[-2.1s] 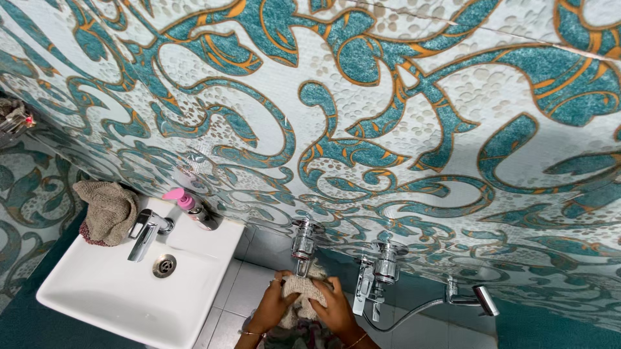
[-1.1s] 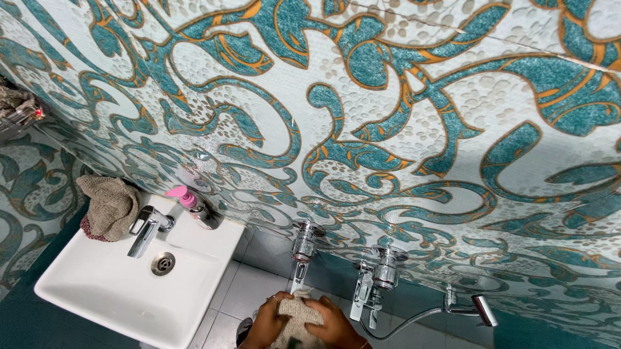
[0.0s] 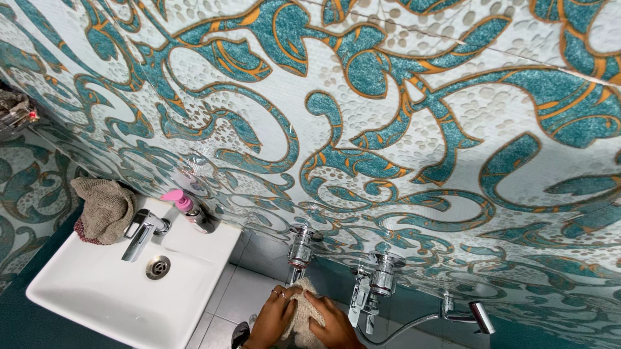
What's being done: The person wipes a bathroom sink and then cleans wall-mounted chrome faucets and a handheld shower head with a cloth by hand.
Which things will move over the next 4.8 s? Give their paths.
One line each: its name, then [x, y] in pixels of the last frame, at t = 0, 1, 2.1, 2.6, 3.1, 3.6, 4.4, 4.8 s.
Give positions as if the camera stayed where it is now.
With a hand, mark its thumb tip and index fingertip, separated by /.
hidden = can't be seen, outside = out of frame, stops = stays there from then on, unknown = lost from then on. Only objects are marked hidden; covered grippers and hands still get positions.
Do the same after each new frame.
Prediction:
cream knitted cleaning cloth: [304, 313] [309, 327] [279, 304] [283, 305] [291, 301] [301, 323] [310, 270] [303, 320]
left hand: [294, 301]/[300, 288] [304, 300]/[309, 290] [271, 302]/[271, 295] [277, 294]/[278, 287] [287, 277]/[287, 270] [298, 321]/[302, 311] [319, 289]/[317, 281] [293, 317]/[296, 301]
right hand: [312, 318]/[307, 290] [312, 320]/[308, 303] [278, 323]/[277, 302] [288, 320]/[291, 294] [301, 288]/[306, 271] [297, 314]/[294, 296] [323, 271]/[319, 265] [306, 311]/[299, 302]

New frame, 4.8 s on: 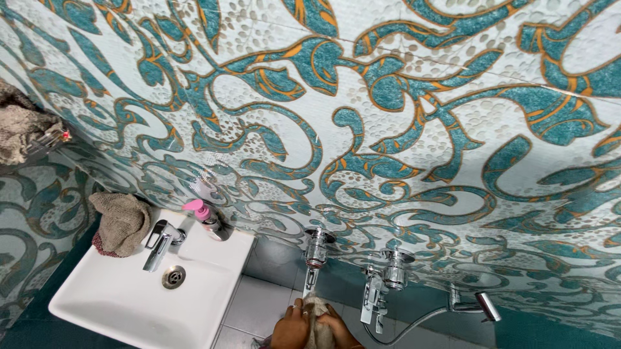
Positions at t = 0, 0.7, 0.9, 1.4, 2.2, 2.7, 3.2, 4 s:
cream knitted cleaning cloth: [316, 321] [297, 276] [293, 274] [293, 304] [290, 291] [307, 332] [302, 285] [313, 290]
left hand: [306, 319]/[307, 303] [290, 273]/[291, 258] [297, 282]/[293, 265] [293, 330]/[299, 319] [288, 298]/[298, 294] [292, 323]/[294, 318] [303, 271]/[303, 257] [303, 303]/[300, 290]
right hand: [319, 311]/[311, 303] [298, 275]/[303, 263] [293, 290]/[292, 270] [286, 332]/[283, 320] [290, 323]/[284, 299] [322, 335]/[321, 318] [308, 270]/[314, 260] [313, 304]/[323, 288]

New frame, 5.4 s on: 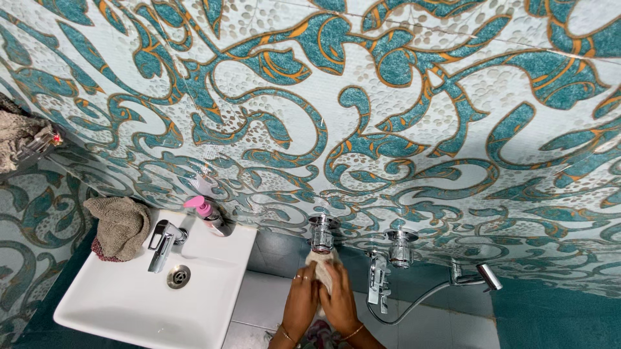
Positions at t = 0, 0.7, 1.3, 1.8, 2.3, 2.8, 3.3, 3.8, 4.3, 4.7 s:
cream knitted cleaning cloth: [321, 269] [313, 268] [324, 273] [320, 269] [317, 299] [321, 283] [320, 281] [319, 298] [321, 282] [318, 276]
left hand: [316, 285]/[312, 260] [304, 295]/[304, 285] [303, 292]/[302, 277] [314, 271]/[311, 252] [313, 311]/[310, 291] [317, 290]/[314, 277] [314, 271]/[311, 262] [313, 299]/[309, 289] [316, 282]/[311, 275] [313, 283]/[309, 274]
right hand: [323, 286]/[328, 261] [310, 301]/[301, 278] [317, 291]/[321, 271] [316, 276]/[322, 262] [319, 316]/[320, 292] [326, 294]/[328, 274] [322, 277]/[329, 257] [321, 301]/[322, 289] [325, 286]/[327, 264] [328, 283]/[327, 261]

